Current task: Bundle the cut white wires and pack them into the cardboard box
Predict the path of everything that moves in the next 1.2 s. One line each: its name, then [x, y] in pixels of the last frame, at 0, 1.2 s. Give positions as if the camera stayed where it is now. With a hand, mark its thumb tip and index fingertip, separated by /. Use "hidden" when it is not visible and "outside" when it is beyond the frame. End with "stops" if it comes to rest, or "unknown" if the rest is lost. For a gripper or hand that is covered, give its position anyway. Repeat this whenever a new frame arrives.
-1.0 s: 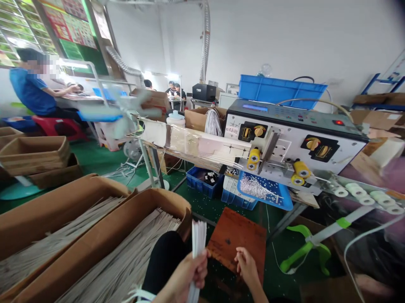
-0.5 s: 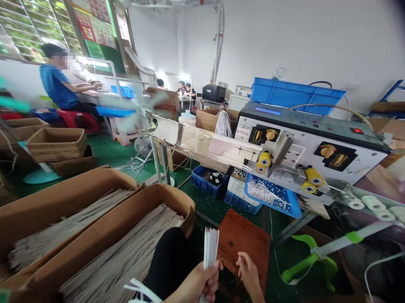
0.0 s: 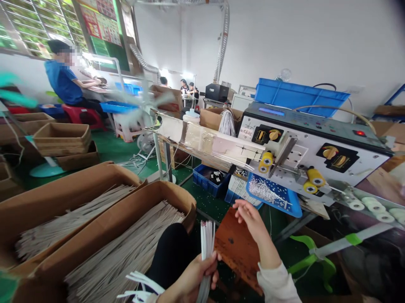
bundle of cut white wires: [207, 252] [196, 246]
left hand: [216, 252]/[219, 260] [208, 237]/[210, 246]
right hand: [240, 207]/[236, 203] [228, 214]/[223, 222]

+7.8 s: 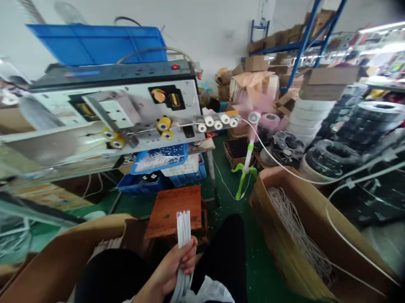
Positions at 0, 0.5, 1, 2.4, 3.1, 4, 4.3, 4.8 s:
bundle of cut white wires: [185, 246] [153, 246] [108, 252] [69, 270] [56, 259] [104, 255] [108, 254] [103, 256]
small bunch of white wires: hidden hidden hidden [87, 153] [65, 274] hidden hidden hidden
left hand: [192, 240]/[195, 245] [159, 240]/[166, 245] [114, 244]/[126, 247] [72, 258]/[94, 257] [63, 246]/[85, 248] [100, 246]/[123, 237] [102, 250]/[125, 241] [98, 251]/[124, 240]

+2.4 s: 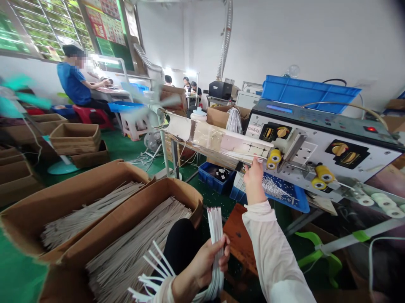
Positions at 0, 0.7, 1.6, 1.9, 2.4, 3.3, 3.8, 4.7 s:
bundle of cut white wires: [217, 242] [222, 230] [235, 251] [238, 253] [237, 253] hidden hidden [215, 240]
small bunch of white wires: [244, 157] [234, 256] hidden hidden hidden hidden hidden hidden
left hand: [225, 236]/[227, 244] [232, 226]/[234, 236] [243, 245]/[249, 248] [244, 251]/[252, 255] [244, 251]/[251, 252] unknown
right hand: [255, 158]/[254, 155] [247, 242]/[248, 252] [239, 222]/[238, 204] [240, 225]/[237, 207] [239, 226]/[239, 215] [244, 234]/[239, 234] [235, 233]/[228, 234] [248, 172]/[248, 168]

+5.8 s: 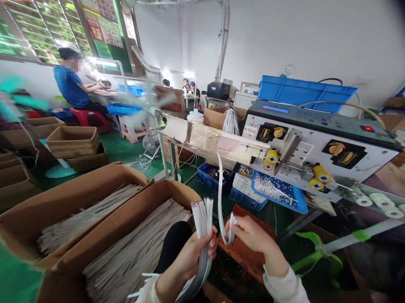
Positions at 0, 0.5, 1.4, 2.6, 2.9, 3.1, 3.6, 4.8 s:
bundle of cut white wires: [204, 238] [228, 252] [232, 259] hidden hidden hidden [221, 249] [214, 253]
small bunch of white wires: [220, 215] [239, 264] hidden hidden hidden hidden hidden hidden
left hand: [214, 232]/[217, 236] [237, 246]/[244, 246] [240, 261]/[244, 260] unknown
right hand: [230, 223]/[225, 234] [241, 223]/[236, 226] [234, 231]/[231, 217] [253, 252]/[253, 256] [252, 253]/[251, 256] [236, 236]/[236, 230] [232, 197]/[234, 187] [250, 158]/[251, 155]

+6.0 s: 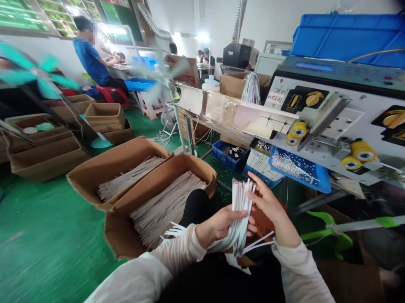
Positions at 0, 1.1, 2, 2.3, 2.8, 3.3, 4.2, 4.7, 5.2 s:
bundle of cut white wires: [240, 217] [296, 154] [279, 144] [239, 169] [220, 186] [228, 227] [252, 206] [292, 170] [294, 156]
left hand: [247, 212]/[253, 210] [348, 91]/[362, 127] [300, 130]/[307, 127] [256, 150]/[251, 154] [219, 164]/[215, 170] [186, 198]/[186, 196] [299, 161]/[293, 166] [344, 115]/[349, 123] [317, 126]/[320, 135]
right hand: [247, 192]/[247, 174] [248, 190]/[254, 180] [271, 204]/[272, 205] [271, 210]/[271, 206] [271, 214]/[269, 212] [287, 214]/[283, 217] [250, 196]/[252, 184] [246, 198]/[246, 196] [266, 202]/[263, 201]

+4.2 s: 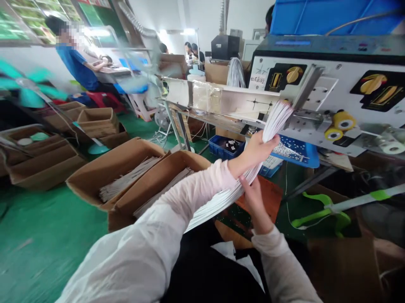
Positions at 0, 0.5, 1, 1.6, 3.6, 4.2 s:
bundle of cut white wires: [240, 185] [277, 148] [280, 135] [224, 161] [215, 221] [229, 222]
left hand: [281, 136]/[276, 142] [313, 81]/[318, 88] [290, 97]/[292, 103] [226, 133]/[224, 143] [204, 192]/[206, 188] [265, 202]/[263, 205]
right hand: [239, 177]/[242, 167] [240, 183]/[240, 182] [260, 186]/[258, 186] [267, 193]/[266, 191] [269, 205]/[266, 208] [265, 199]/[266, 188]

